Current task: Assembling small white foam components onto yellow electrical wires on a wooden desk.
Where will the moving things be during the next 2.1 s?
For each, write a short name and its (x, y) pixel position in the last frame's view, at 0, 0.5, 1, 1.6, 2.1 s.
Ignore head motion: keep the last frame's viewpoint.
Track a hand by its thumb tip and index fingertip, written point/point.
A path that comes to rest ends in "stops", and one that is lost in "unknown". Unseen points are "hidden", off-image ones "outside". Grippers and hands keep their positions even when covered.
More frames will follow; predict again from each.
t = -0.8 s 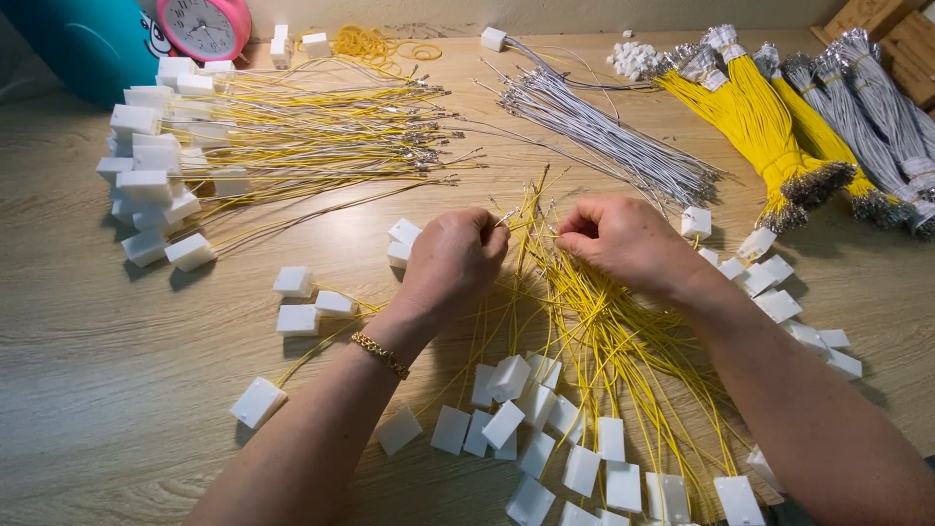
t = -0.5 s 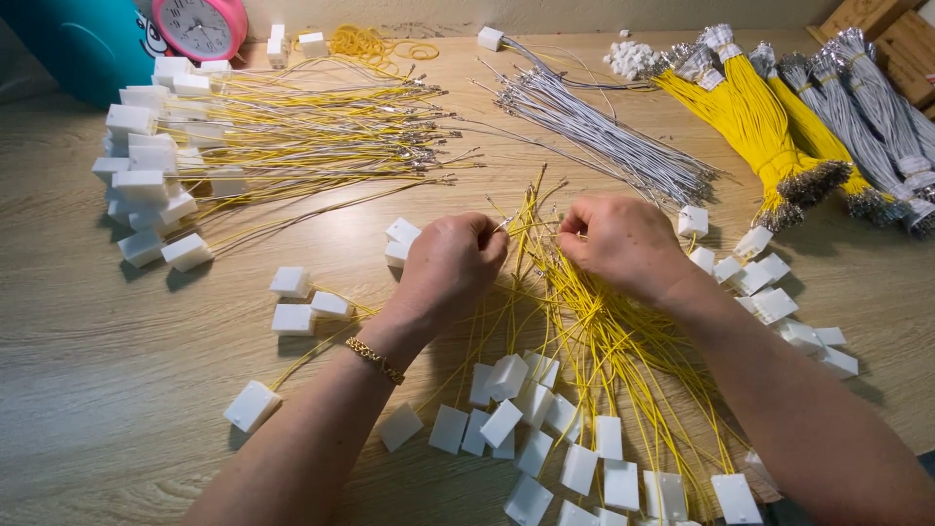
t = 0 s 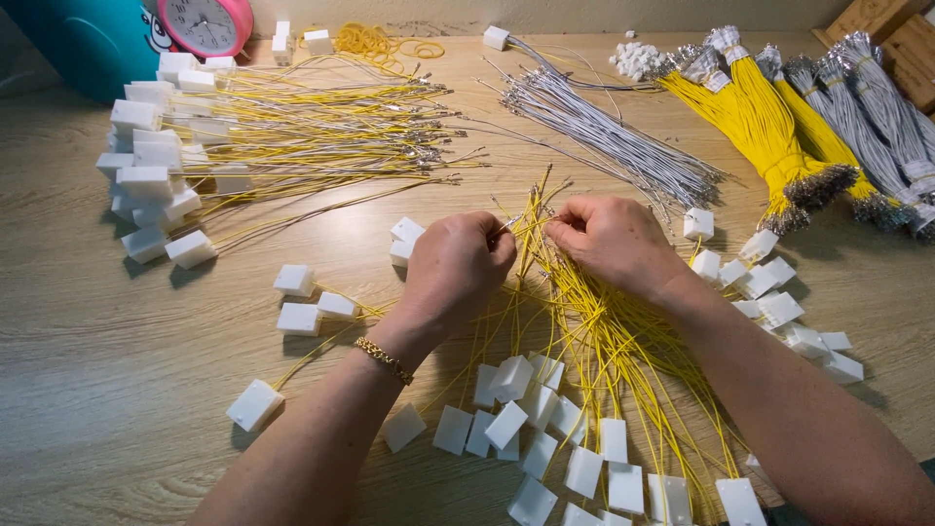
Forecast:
bunch of yellow wires with white blocks: (349, 308) (341, 308) (313, 311) (327, 323) (306, 321)
left hand: (506, 238)/(509, 249) (493, 207)/(501, 219) (472, 222)/(473, 232) (497, 311)/(482, 307) (472, 271)/(468, 275)
right hand: (553, 228)/(553, 234) (558, 225)/(577, 206) (526, 287)/(539, 287) (535, 280)/(544, 288) (552, 260)/(561, 264)

